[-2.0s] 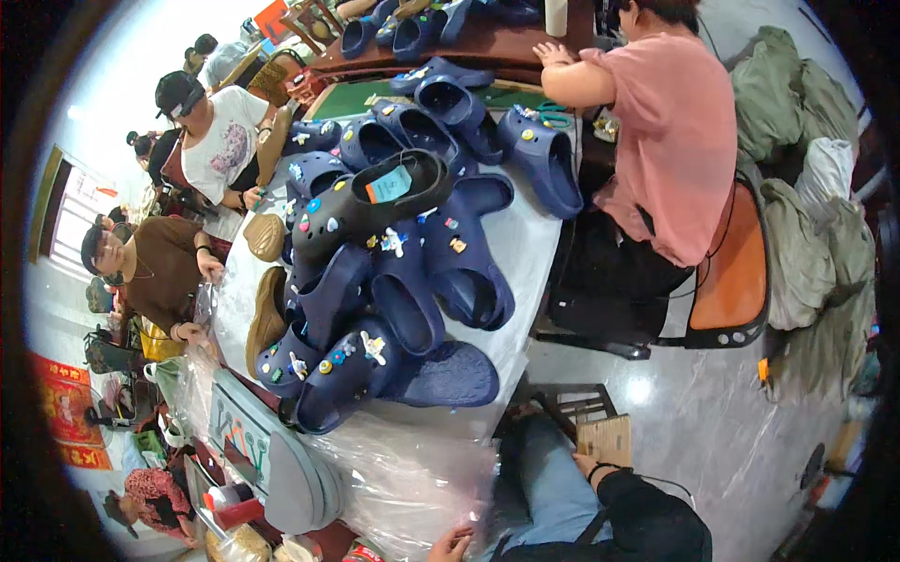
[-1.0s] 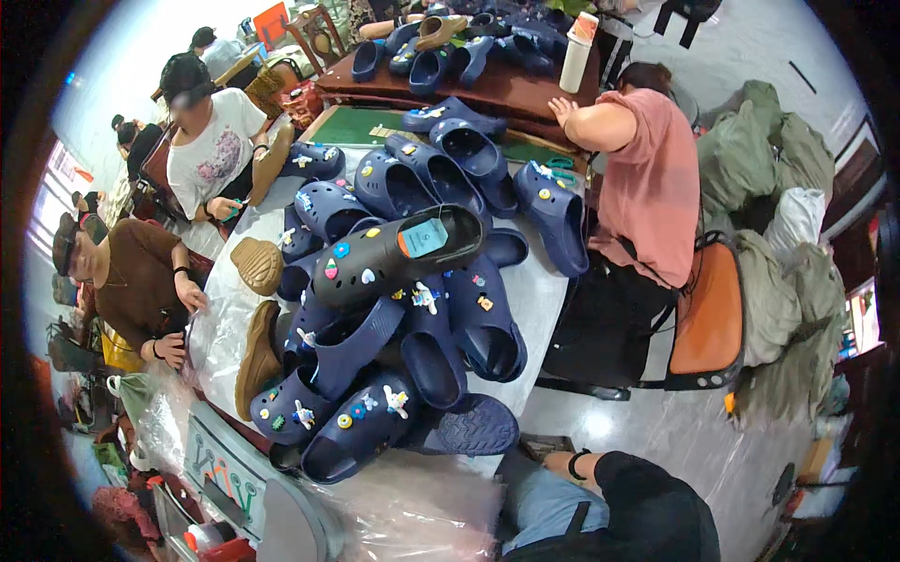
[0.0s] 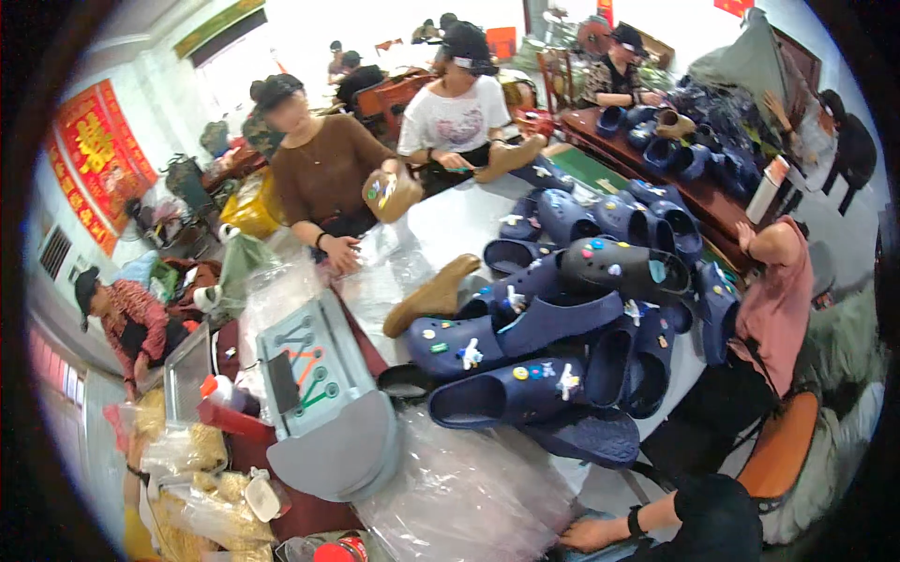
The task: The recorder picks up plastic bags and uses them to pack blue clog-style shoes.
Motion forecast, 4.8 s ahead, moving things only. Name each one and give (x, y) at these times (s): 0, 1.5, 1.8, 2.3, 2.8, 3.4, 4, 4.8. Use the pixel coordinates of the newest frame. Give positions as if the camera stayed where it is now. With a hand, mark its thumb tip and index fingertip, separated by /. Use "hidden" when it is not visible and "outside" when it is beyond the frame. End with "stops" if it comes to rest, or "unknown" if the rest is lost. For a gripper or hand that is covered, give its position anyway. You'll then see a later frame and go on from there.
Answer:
left hand: outside outside outside outside outside (441, 553)/(443, 554) outside outside/(443, 561)
right hand: (571, 548)/(560, 544) (566, 557)/(555, 551) (572, 556)/(564, 549) (566, 553)/(560, 547) (598, 480)/(597, 462) (640, 524)/(636, 517) (619, 509)/(619, 504) outside

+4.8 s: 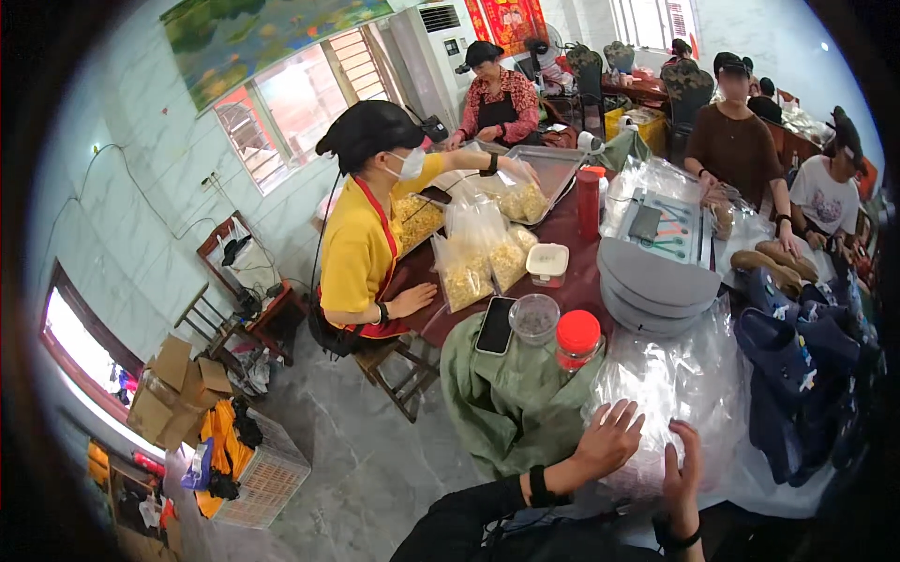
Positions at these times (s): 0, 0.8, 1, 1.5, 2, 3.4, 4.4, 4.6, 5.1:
navy clog with blue and yellow charms: (780, 443) (780, 443) (780, 443) (780, 443) (780, 443) (753, 408) (724, 403) (707, 402) (746, 409)
left hand: (637, 440)/(644, 416) (650, 442)/(664, 408) (650, 447)/(669, 414) (624, 442)/(637, 428) (621, 454)/(650, 440) (630, 455)/(646, 428) (664, 440)/(669, 431) (653, 429)/(667, 434) (639, 452)/(651, 430)
right hand: (661, 460)/(665, 439) (658, 453)/(660, 439) (660, 453)/(664, 438) (680, 451)/(683, 437) (756, 463)/(775, 431) (798, 441)/(786, 435) (683, 443)/(718, 422) (653, 465)/(678, 441) (725, 480)/(746, 457)

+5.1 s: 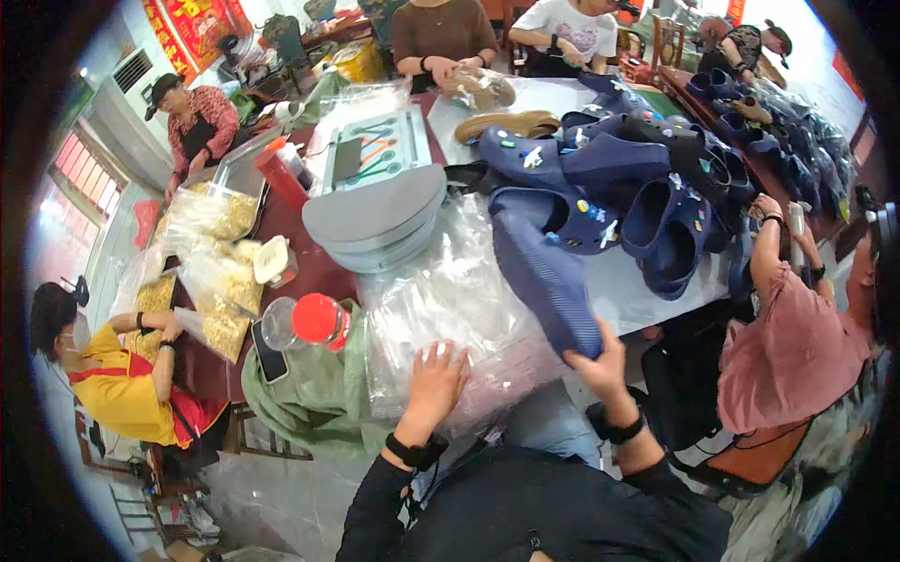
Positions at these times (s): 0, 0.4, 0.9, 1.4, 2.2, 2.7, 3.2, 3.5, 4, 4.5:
navy clog with blue and yellow charms: (546, 278) (568, 405) (536, 389) (532, 363) (552, 355) (524, 360) (523, 333) (525, 332) (528, 310) (507, 278)
clear plastic bag: (457, 316) (457, 316) (458, 295) (459, 295) (477, 311) (491, 316) (471, 271) (503, 260) (528, 293) (499, 273)
left hand: (466, 376)/(462, 351) (455, 368)/(468, 347) (452, 336)/(452, 311) (462, 342)/(460, 312) (475, 375)/(464, 330) (484, 353)/(487, 315) (514, 388)/(523, 354) (456, 357)/(418, 331) (476, 365)/(469, 329) (446, 375)/(438, 344)
right hand: (573, 356)/(583, 320) (679, 407)/(651, 366) (624, 416)/(607, 374) (571, 416)/(579, 376) (554, 415)/(572, 379) (523, 434)/(536, 391) (565, 386)/(575, 352) (539, 386)/(548, 357) (495, 374)/(526, 331) (501, 354)/(526, 318)

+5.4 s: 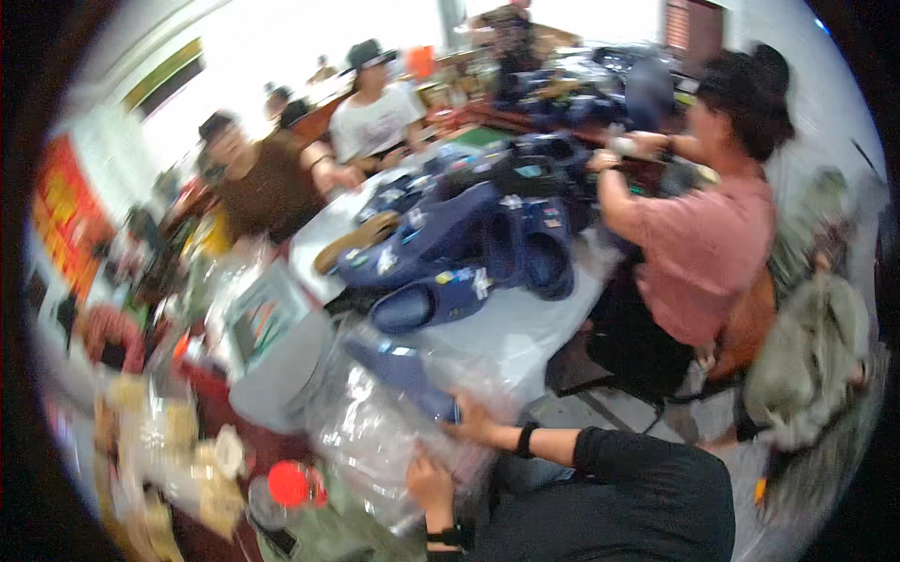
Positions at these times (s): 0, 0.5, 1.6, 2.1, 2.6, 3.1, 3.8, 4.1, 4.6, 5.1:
navy clog with colorful charms: (546, 250) (546, 250) (546, 250) (546, 250) (546, 250) (546, 250) (535, 270) (524, 282) (545, 395) (509, 411)
clear plastic bag: (401, 386) (421, 378) (411, 390) (407, 396) (407, 396) (407, 396) (407, 396) (407, 396) (389, 410) (371, 410)
navy clog with white charm: (503, 242) (503, 242) (503, 242) (503, 242) (503, 242) (510, 231) (461, 271) stops
right hand: (441, 425)/(448, 391) (445, 413)/(448, 381) (445, 417)/(453, 384) (494, 367)/(494, 356) (513, 268)/(540, 257) (515, 243)/(533, 234) (564, 322)/(566, 292) (557, 342)/(554, 310) (586, 376)/(563, 364) (570, 405)/(543, 389)

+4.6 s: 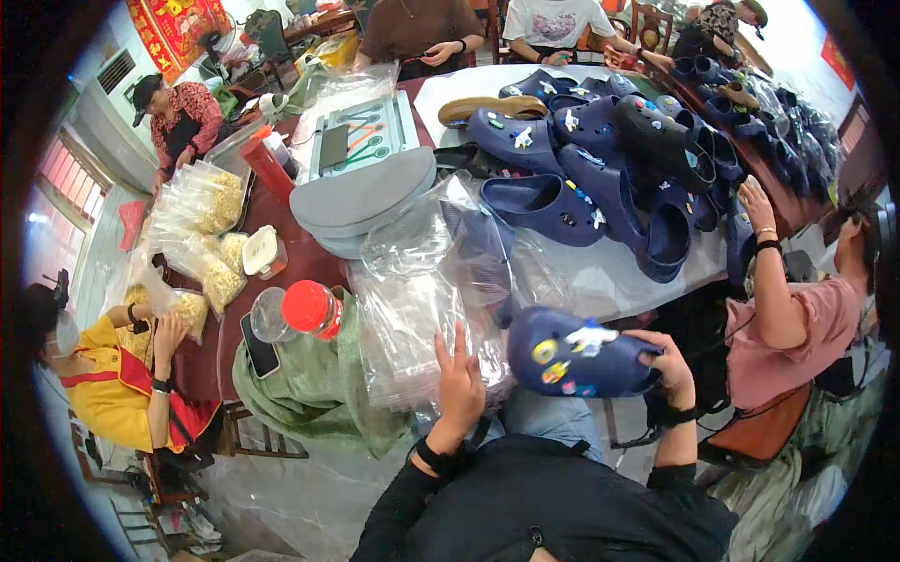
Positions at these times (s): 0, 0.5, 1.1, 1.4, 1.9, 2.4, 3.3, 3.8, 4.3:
navy clog with colorful charms: (584, 354) (544, 348) (508, 323) (519, 317) (519, 318) (514, 318) (454, 296) (442, 283) (437, 288)
clear plastic bag: (443, 281) (423, 272) (443, 277) (437, 277) (448, 274) (464, 274) (453, 279) (454, 273) (450, 282)
left hand: (475, 356)/(458, 324) (473, 359)/(458, 323) (467, 339)/(440, 313) (479, 337)/(465, 308) (472, 338)/(449, 307) (493, 341)/(485, 311) (481, 363)/(491, 337) (481, 366)/(466, 340) (455, 373)/(442, 375)
right hand: (638, 361)/(625, 336) (608, 378)/(598, 348) (565, 378)/(562, 348) (575, 368)/(578, 337) (579, 369)/(576, 329) (560, 373)/(561, 335) (492, 380)/(482, 332) (481, 361)/(481, 313) (489, 357)/(475, 315)

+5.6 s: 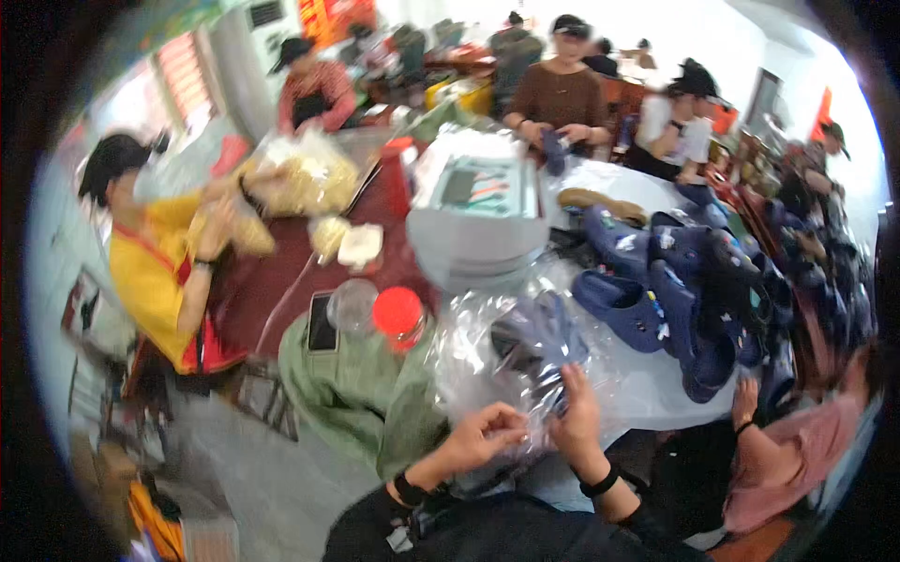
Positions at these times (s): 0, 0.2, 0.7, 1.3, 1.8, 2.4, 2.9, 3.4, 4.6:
navy clog with blue and yellow charms: (560, 337) (578, 326) (623, 318) (367, 413) hidden hidden hidden hidden hidden
navy clog with colorful charms: (529, 354) (565, 349) (583, 329) (365, 432) (366, 439) hidden hidden hidden hidden
clear plastic bag: (532, 351) (568, 340) (597, 326) (368, 428) (366, 439) hidden hidden hidden hidden
navy clog with lettered charm: (782, 359) (782, 359) (782, 359) (782, 359) (782, 359) (782, 359) (782, 359) (782, 359) (680, 295)
green woven sack: (359, 400) (359, 400) (370, 396) (352, 389) (348, 396) (352, 408) (448, 401) stops
left hand: (517, 434)/(515, 428) (420, 418)/(419, 411) (422, 435)/(411, 413) (406, 481)/(400, 470) (415, 491)/(414, 485) (364, 509)/(352, 491) (434, 424)/(428, 398) (497, 414)/(502, 388) (502, 418)/(496, 386)
right hand: (554, 412)/(562, 366) (594, 387)/(624, 351) (640, 399)/(651, 370) (407, 445)/(407, 402) (386, 465)/(386, 425) (421, 493)/(441, 477) (459, 473)/(444, 446) (525, 419)/(537, 397) (638, 333)/(646, 341)

